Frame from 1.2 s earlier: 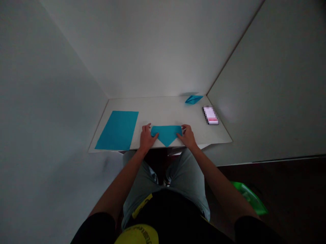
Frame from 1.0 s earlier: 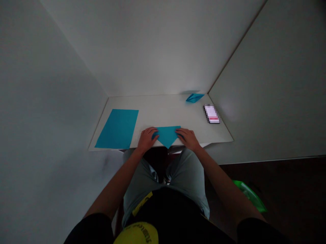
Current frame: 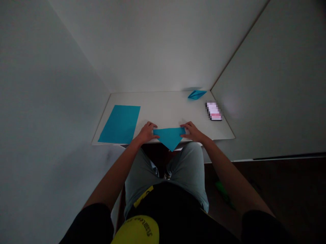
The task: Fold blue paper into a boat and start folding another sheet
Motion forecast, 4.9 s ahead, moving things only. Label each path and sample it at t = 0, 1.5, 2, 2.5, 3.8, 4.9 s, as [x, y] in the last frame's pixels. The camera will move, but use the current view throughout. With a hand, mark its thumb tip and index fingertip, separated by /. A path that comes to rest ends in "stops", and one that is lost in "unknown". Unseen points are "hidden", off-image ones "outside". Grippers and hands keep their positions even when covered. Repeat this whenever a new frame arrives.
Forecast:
blue folded paper boat: [170, 137] [171, 143] [170, 121] [169, 123] [166, 124] [170, 133]
left hand: [158, 137]/[157, 128] [157, 145]/[160, 140] [160, 126]/[159, 125] [159, 126]/[158, 126] [162, 132]/[158, 119] [164, 132]/[168, 128]
right hand: [180, 136]/[179, 127] [183, 142]/[182, 140] [182, 123]/[181, 122] [180, 127]/[180, 123] [173, 124]/[168, 121] [175, 131]/[170, 128]

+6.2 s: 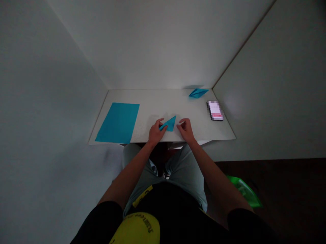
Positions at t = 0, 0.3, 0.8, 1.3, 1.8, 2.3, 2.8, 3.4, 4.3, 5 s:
blue folded paper boat: [170, 124] [169, 123] [168, 127] [168, 125] [168, 126] [167, 127] [166, 126] [168, 125] [166, 124] [165, 129]
left hand: [166, 127]/[164, 120] [165, 127]/[166, 124] [168, 132]/[168, 122] [166, 129]/[168, 122] [166, 129]/[167, 122] [162, 127]/[165, 120] [164, 127]/[162, 122] [161, 122]/[161, 124] [158, 119]/[158, 127] [153, 118]/[154, 127]
right hand: [177, 125]/[179, 122] [166, 126]/[169, 119] [168, 127]/[166, 121] [168, 126]/[168, 121] [167, 127]/[169, 118] [173, 127]/[170, 118] [170, 126]/[171, 123] [173, 122]/[175, 124] [173, 123]/[177, 124] [173, 139]/[171, 136]

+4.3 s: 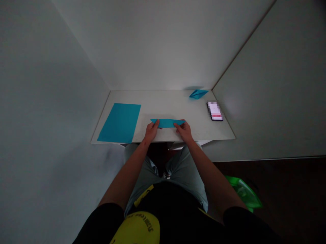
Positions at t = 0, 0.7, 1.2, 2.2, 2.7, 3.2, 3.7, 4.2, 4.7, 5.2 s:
blue folded paper boat: [168, 123] [166, 128] [199, 103] stops
blue paper sheet: [120, 122] [120, 122] [120, 122] [131, 125] [165, 128] [165, 126] [165, 124] [166, 127] [165, 126] [165, 130]
left hand: [159, 119]/[160, 127] [155, 118]/[155, 127] [156, 119]/[160, 122] [134, 146]/[136, 134] [167, 150]/[167, 136] [153, 131]/[151, 133] [164, 131]/[165, 123] [160, 129]/[159, 120] [162, 133]/[159, 123] [157, 139]/[158, 132]
right hand: [174, 123]/[178, 124] [174, 139]/[172, 136] [199, 115]/[196, 110] [178, 131]/[179, 121] [179, 138]/[171, 133] [178, 131]/[176, 133] [172, 132]/[167, 126] [171, 142]/[168, 132] [171, 126]/[172, 122] [170, 133]/[170, 128]

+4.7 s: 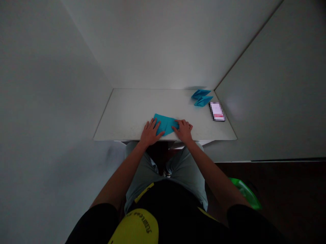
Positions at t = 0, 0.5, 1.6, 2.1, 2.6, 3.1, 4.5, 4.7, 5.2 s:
blue paper sheet: [167, 125] [166, 128] [171, 130] [169, 128] [170, 130] [171, 130] [172, 129] [172, 130] [172, 137]
left hand: [163, 132]/[161, 122] [159, 138]/[160, 130] [167, 131]/[168, 129] [164, 137]/[165, 131] [160, 132]/[161, 133] [166, 132]/[168, 129] [160, 126]/[157, 118] [161, 129]/[164, 125] [158, 140]/[162, 134]
right hand: [173, 125]/[174, 121] [172, 132]/[172, 127] [171, 134]/[168, 131] [173, 134]/[173, 126] [176, 138]/[176, 130] [179, 129]/[176, 123] [182, 124]/[182, 121] [183, 128]/[178, 124] [186, 141]/[181, 134]

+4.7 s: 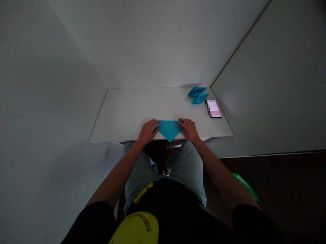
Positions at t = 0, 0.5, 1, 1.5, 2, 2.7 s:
blue paper sheet: [169, 129] [170, 136] [169, 135] [169, 136] [170, 139] [170, 128]
left hand: [158, 129]/[161, 124] [155, 139]/[159, 134] [157, 134]/[157, 127] [157, 135]/[155, 129] [156, 135]/[159, 133] [157, 131]/[157, 130]
right hand: [180, 127]/[175, 123] [183, 139]/[179, 133] [181, 133]/[179, 129] [181, 134]/[181, 127] [182, 134]/[180, 133] [181, 132]/[181, 131]

